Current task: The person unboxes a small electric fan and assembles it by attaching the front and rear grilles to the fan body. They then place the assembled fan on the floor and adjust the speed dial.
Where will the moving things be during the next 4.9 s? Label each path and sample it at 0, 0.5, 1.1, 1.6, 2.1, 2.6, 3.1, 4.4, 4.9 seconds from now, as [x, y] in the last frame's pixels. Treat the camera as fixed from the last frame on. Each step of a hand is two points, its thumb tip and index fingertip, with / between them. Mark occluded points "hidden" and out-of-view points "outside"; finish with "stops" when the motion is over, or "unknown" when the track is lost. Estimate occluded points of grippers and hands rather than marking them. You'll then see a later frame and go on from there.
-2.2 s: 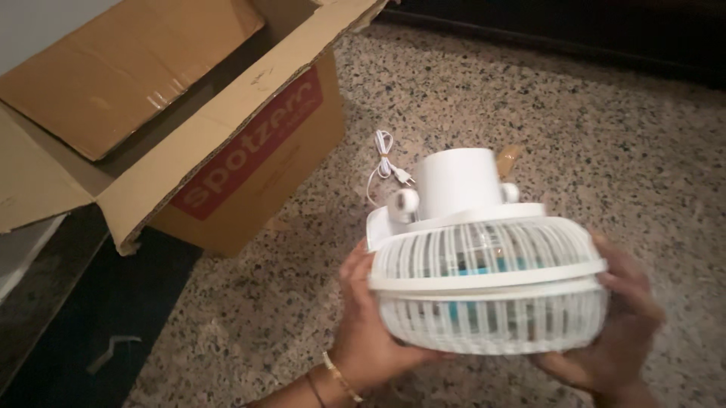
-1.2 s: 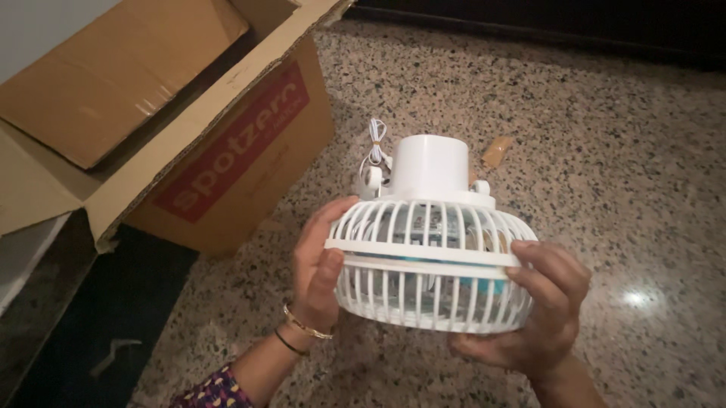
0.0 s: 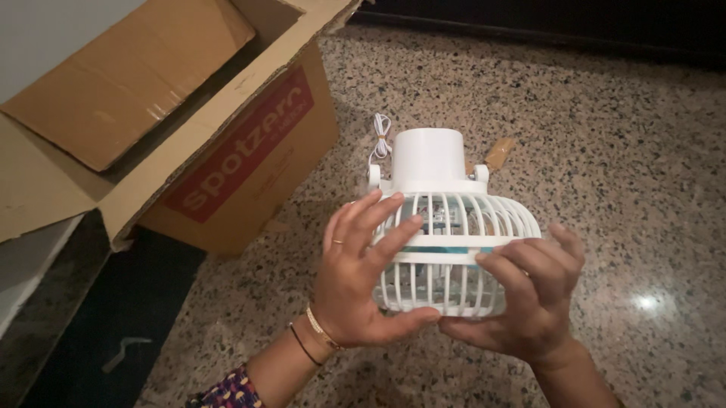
white front fan grille: [440, 284] [444, 281] [445, 283] [453, 285] [440, 288] [435, 291] [437, 299] [443, 292] [447, 285]
left hand: [430, 315]/[413, 224] [437, 323]/[415, 231] [436, 319]/[412, 237] [428, 324]/[387, 227] [359, 271]/[330, 208] [321, 250]/[305, 224] [325, 247]/[312, 219] [367, 277]/[351, 227] [372, 271]/[364, 219]
right hand: [433, 317]/[483, 263] [437, 310]/[505, 251] [454, 310]/[531, 236] [460, 310]/[546, 241] [506, 312]/[549, 250] [518, 290]/[535, 269] [529, 287]/[543, 268] [539, 285]/[564, 252] [496, 310]/[555, 273]

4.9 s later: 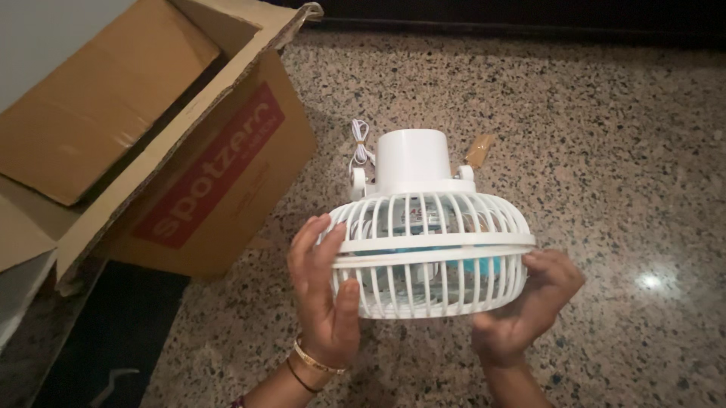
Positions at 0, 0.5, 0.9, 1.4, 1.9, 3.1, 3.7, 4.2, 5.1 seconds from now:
white front fan grille: [429, 287] [427, 288] [425, 283] [423, 303] [428, 300] [428, 287] [432, 293] [427, 281] [432, 279]
left hand: [352, 280]/[341, 227] [356, 299]/[334, 234] [298, 239]/[320, 218] [310, 250]/[330, 216] [303, 249]/[313, 225] [320, 274]/[318, 227] [322, 278]/[313, 228] [324, 277]/[314, 227] [314, 267]/[316, 225]
right hand: [478, 307]/[534, 264] [438, 312]/[510, 264] [426, 307]/[505, 275] [416, 318]/[479, 298] [434, 321]/[514, 311] [449, 319]/[511, 318] [473, 326]/[506, 321] [458, 319]/[489, 317] [461, 316]/[495, 316]

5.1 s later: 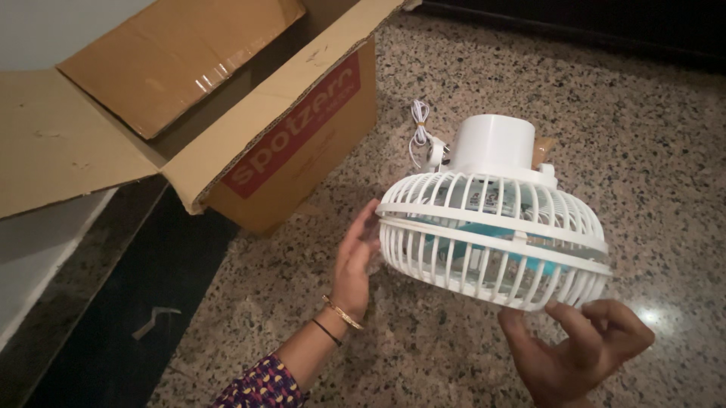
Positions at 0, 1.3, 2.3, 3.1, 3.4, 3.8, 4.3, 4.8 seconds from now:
white table fan with blue blades: [492, 198] [493, 197] [498, 198] [514, 211] [513, 207] [532, 171] [531, 160] [524, 140]
white front fan grille: [491, 266] [493, 263] [495, 271] [503, 278] [501, 270] [529, 226] [527, 183] [527, 151]
left hand: [372, 241]/[375, 202] [387, 233]/[375, 199] [382, 236]/[379, 203] [479, 244]/[494, 207] [491, 229]/[525, 207] [528, 174]/[551, 144] [534, 84]/[547, 69] [537, 31]/[551, 26]
right hand: [514, 305]/[557, 308] [525, 306]/[562, 306] [520, 309]/[551, 311] [509, 311]/[548, 319] [516, 306]/[552, 312] [537, 258]/[585, 246] [561, 206]/[610, 166] [571, 163]/[611, 110]

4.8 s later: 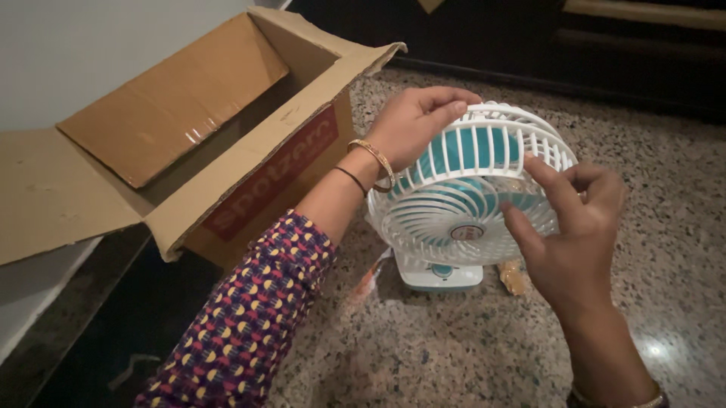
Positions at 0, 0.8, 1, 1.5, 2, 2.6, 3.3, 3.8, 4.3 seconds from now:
white table fan with blue blades: [468, 190] [469, 191] [469, 191] [475, 195] [476, 205] [476, 234] [454, 250] stops
white front fan grille: [471, 199] [471, 200] [471, 200] [475, 204] [476, 222] [478, 274] [444, 305] [446, 312] [449, 312]
left hand: [463, 107]/[477, 103] [454, 111]/[465, 110] [457, 110]/[469, 108] [480, 201]/[482, 114] [486, 231]/[477, 148] [475, 306]/[476, 227] [423, 333]/[382, 208] [426, 336]/[369, 221] [506, 330]/[485, 245]
right hand: [509, 208]/[529, 164] [505, 212]/[522, 164] [505, 208]/[525, 163] [505, 211]/[526, 169] [507, 241]/[545, 181] [569, 265]/[555, 230] [524, 317]/[513, 288] [552, 328]/[533, 283] [537, 335]/[522, 298]

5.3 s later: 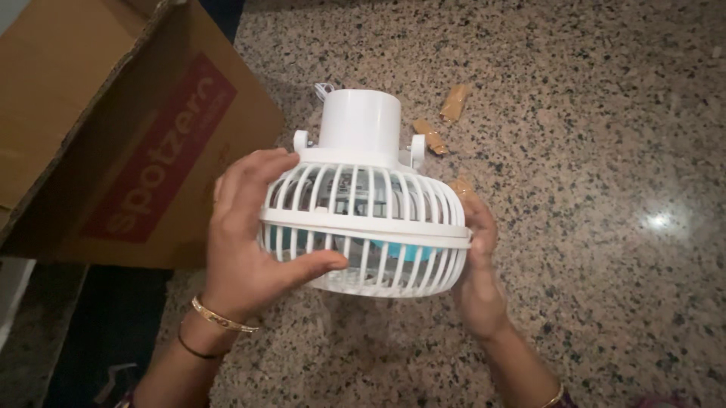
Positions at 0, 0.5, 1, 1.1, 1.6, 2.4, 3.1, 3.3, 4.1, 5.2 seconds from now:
white table fan with blue blades: [361, 188] [366, 194] [367, 195] [365, 194] [368, 199] [362, 194] [338, 187] [345, 178] [336, 171] [361, 186]
white front fan grille: [363, 262] [363, 277] [363, 276] [360, 276] [362, 280] [362, 269] [338, 251] [344, 244] [333, 232] [366, 244]
left hand: [344, 264]/[294, 162] [340, 246]/[300, 165] [304, 201]/[304, 161] [309, 202]/[308, 161] [317, 208]/[314, 168] [298, 205]/[297, 170] [225, 190]/[250, 170] [228, 184]/[256, 168] [207, 172]/[244, 156] [289, 182]/[299, 159]
right hand: [479, 238]/[466, 196] [477, 275]/[463, 245] [465, 280]/[459, 255] [467, 280]/[458, 252] [466, 287]/[462, 257] [468, 270]/[482, 235] [443, 253]/[443, 189] [455, 246]/[452, 193] [431, 228]/[434, 192] [370, 267]/[423, 184]

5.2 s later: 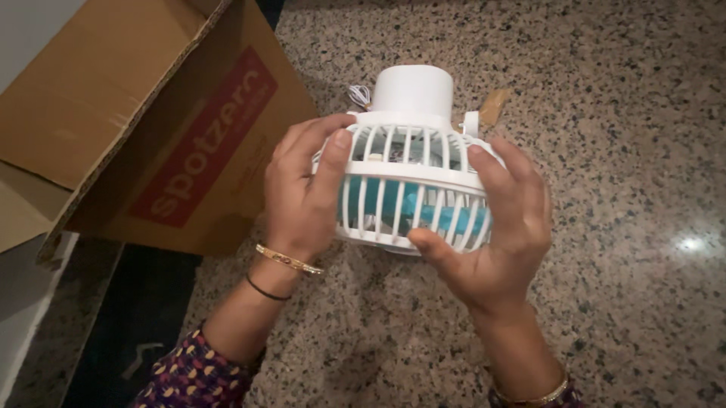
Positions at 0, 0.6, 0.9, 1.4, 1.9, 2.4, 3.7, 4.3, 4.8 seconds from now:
white table fan with blue blades: [411, 152] [441, 161] [444, 167] [447, 180] [440, 172] [440, 175] [445, 166] [452, 148] [476, 142]
white front fan grille: [408, 212] [450, 226] [455, 232] [456, 247] [449, 240] [451, 245] [451, 228] [465, 206] [493, 194]
left hand: [340, 138]/[348, 123] [413, 201]/[402, 139] [427, 207]/[410, 144] [436, 226]/[425, 154] [451, 224]/[448, 144] [452, 226]/[454, 146] [417, 297]/[347, 214] [425, 247]/[362, 173] [423, 237]/[357, 170]
right hand: [411, 232]/[473, 156] [498, 242]/[546, 174] [416, 237]/[510, 212] [423, 257]/[505, 232] [430, 254]/[502, 235] [439, 258]/[514, 235] [435, 272]/[471, 165] [458, 243]/[513, 132] [391, 275]/[439, 244]

